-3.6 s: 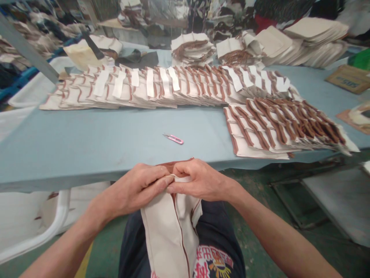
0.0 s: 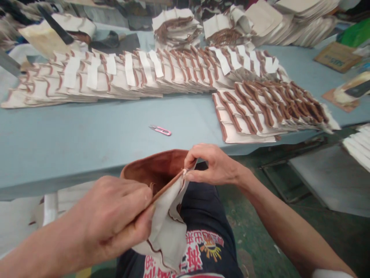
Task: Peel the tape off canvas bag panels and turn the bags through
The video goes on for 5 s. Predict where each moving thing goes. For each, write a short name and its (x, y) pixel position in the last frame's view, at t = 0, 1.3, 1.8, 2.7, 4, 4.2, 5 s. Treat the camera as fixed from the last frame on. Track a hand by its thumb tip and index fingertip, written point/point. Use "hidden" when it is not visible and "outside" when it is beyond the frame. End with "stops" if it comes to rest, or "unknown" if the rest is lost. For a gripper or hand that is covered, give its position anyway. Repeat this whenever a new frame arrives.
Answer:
cream canvas bag with brown lining: (164, 208) (175, 194) (176, 195) (170, 198) stops
left hand: (147, 198)/(134, 226) (168, 178)/(165, 188) (170, 175)/(167, 186) (161, 182)/(159, 197) (149, 179)/(153, 188) (149, 183)/(156, 187) (155, 184)/(157, 194)
right hand: (180, 179)/(188, 175) (165, 191)/(175, 178) (173, 178)/(178, 181) (164, 185)/(170, 185) (162, 178)/(165, 182) (163, 178)/(165, 184) (171, 185)/(168, 190)

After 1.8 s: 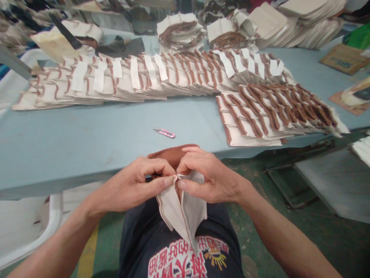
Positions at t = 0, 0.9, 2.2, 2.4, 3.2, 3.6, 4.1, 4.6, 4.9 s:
cream canvas bag with brown lining: (181, 199) (176, 203) (171, 201) (172, 201) (173, 203) (174, 204) (176, 205) (180, 203) (178, 205)
left hand: (175, 179)/(172, 190) (167, 187)/(164, 202) (154, 183)/(158, 192) (154, 187)/(161, 191) (160, 188)/(162, 198) (162, 191)/(165, 197) (171, 193)/(162, 201) (169, 195)/(158, 214) (169, 196)/(155, 221)
right hand: (178, 182)/(183, 185) (169, 189)/(175, 189) (167, 182)/(170, 186) (168, 182)/(170, 188) (176, 190)/(173, 194) (175, 188)/(174, 193) (176, 190)/(175, 195) (185, 195)/(179, 201) (180, 198)/(178, 204)

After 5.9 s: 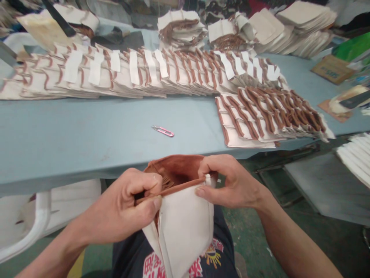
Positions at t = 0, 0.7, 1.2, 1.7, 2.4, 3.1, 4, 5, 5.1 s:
cream canvas bag with brown lining: (180, 214) (184, 225) (176, 223) (183, 227) (195, 232) (184, 220) (183, 219) (191, 224) (191, 223)
left hand: (161, 197)/(142, 212) (183, 211)/(159, 220) unknown
right hand: (194, 189)/(205, 186) (171, 202)/(192, 205) (191, 168)/(184, 177) (203, 183)/(214, 194) (199, 183)/(207, 189) (177, 191)/(188, 192) (175, 187)/(193, 186) (183, 186)/(204, 190) (183, 188)/(204, 190)

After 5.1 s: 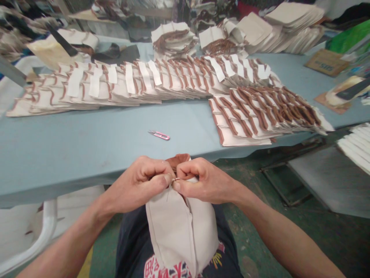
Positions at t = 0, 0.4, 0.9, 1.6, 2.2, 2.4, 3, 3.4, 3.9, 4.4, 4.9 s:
cream canvas bag with brown lining: (180, 218) (175, 217) (173, 215) (172, 215) (170, 221) (168, 219) (175, 217) (175, 217) (168, 226) (164, 224) (172, 209)
left hand: (171, 178)/(163, 193) (177, 187)/(169, 196) (169, 184)/(165, 197) (163, 183)/(155, 196) (159, 183)/(157, 195) (164, 183)/(158, 197) (165, 181)/(154, 199) (163, 181)/(160, 197) (167, 182)/(154, 201) (161, 201)/(155, 209) (163, 177)/(160, 190)
right hand: (174, 186)/(193, 187) (174, 189)/(185, 190) (179, 178)/(178, 183) (175, 180)/(173, 184) (171, 188)/(176, 192) (172, 186)/(177, 192) (167, 196)/(182, 190) (168, 191)/(180, 188) (163, 203)/(169, 203) (161, 207)/(169, 195) (164, 191)/(171, 180)

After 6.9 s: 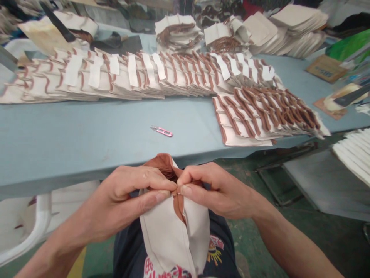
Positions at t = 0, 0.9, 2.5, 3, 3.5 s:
cream canvas bag with brown lining: (175, 218) (175, 218) (177, 216) (171, 207) (161, 208)
left hand: (166, 192)/(184, 195) (176, 192)/(160, 210) (171, 204)/(160, 228) (144, 192)/(144, 212) (132, 214)/(120, 238)
right hand: (177, 190)/(185, 203) (181, 193)/(184, 203) (185, 200)/(183, 195) (205, 158)/(189, 165) (190, 136)/(181, 157)

